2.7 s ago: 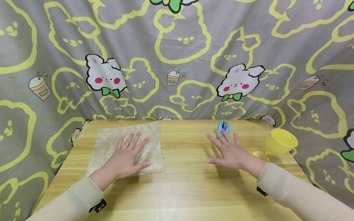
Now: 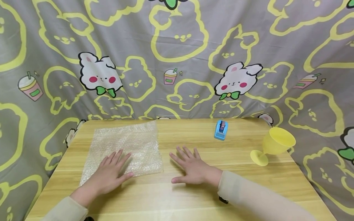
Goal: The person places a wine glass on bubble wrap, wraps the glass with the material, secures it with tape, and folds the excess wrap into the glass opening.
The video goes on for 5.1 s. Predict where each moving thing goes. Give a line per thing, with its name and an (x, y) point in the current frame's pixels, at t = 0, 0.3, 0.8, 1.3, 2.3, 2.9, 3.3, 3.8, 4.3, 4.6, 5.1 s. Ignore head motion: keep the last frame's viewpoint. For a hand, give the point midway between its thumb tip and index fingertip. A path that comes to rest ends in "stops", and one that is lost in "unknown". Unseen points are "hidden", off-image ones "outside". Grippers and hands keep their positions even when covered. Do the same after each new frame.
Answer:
clear bubble wrap sheet: (123, 150) (123, 150) (123, 150) (124, 150) (130, 152) (134, 153) (137, 153) (141, 153) (143, 153) (146, 153) (151, 154)
left hand: (131, 164) (128, 166) (123, 165) (113, 164) (113, 168) (118, 168) (120, 168) (123, 169) (127, 168) (129, 168) (134, 168)

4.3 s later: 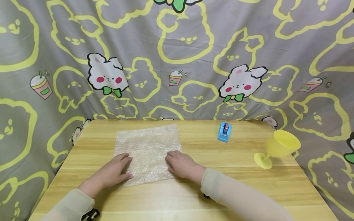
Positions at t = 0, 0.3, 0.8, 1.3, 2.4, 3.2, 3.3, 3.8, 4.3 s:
clear bubble wrap sheet: (148, 153) (151, 153) (155, 153) (160, 153) (175, 152) (182, 151) (183, 151) (186, 152) (187, 152)
left hand: (131, 167) (134, 167) (138, 167) (144, 165) (159, 164) (167, 163) (167, 164) (170, 163) (172, 164)
right hand: (167, 165) (168, 164) (173, 164) (178, 164) (193, 165) (201, 165) (201, 166) (205, 166) (204, 164)

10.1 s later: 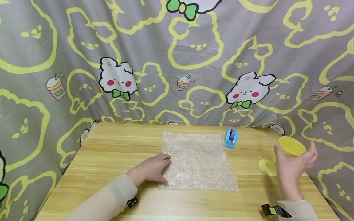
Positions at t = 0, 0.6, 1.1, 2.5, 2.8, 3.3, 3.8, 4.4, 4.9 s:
yellow plastic wine glass: (286, 153) (283, 153) (281, 151) (276, 150) (275, 151) (274, 150) (269, 147) (255, 146) (242, 146)
right hand: (297, 144) (292, 148) (280, 151) (267, 158) (267, 159) (266, 160) (260, 156) (247, 155) (235, 156)

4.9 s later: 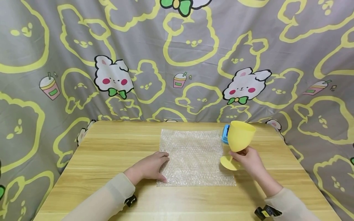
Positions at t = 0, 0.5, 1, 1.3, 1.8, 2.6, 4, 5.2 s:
yellow plastic wine glass: (238, 142) (229, 143) (219, 142) (214, 141) (208, 141) (197, 141) (180, 144) (174, 147)
right hand: (232, 152) (224, 153) (214, 152) (210, 151) (204, 152) (194, 150) (178, 157) (171, 160)

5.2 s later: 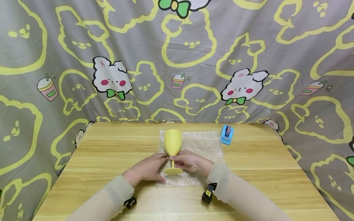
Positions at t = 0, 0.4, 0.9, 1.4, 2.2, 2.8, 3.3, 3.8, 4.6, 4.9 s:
left hand: (168, 171) (169, 170) (169, 171) (168, 171) (169, 171) (167, 168) (164, 158) (158, 150) (162, 149) (164, 148)

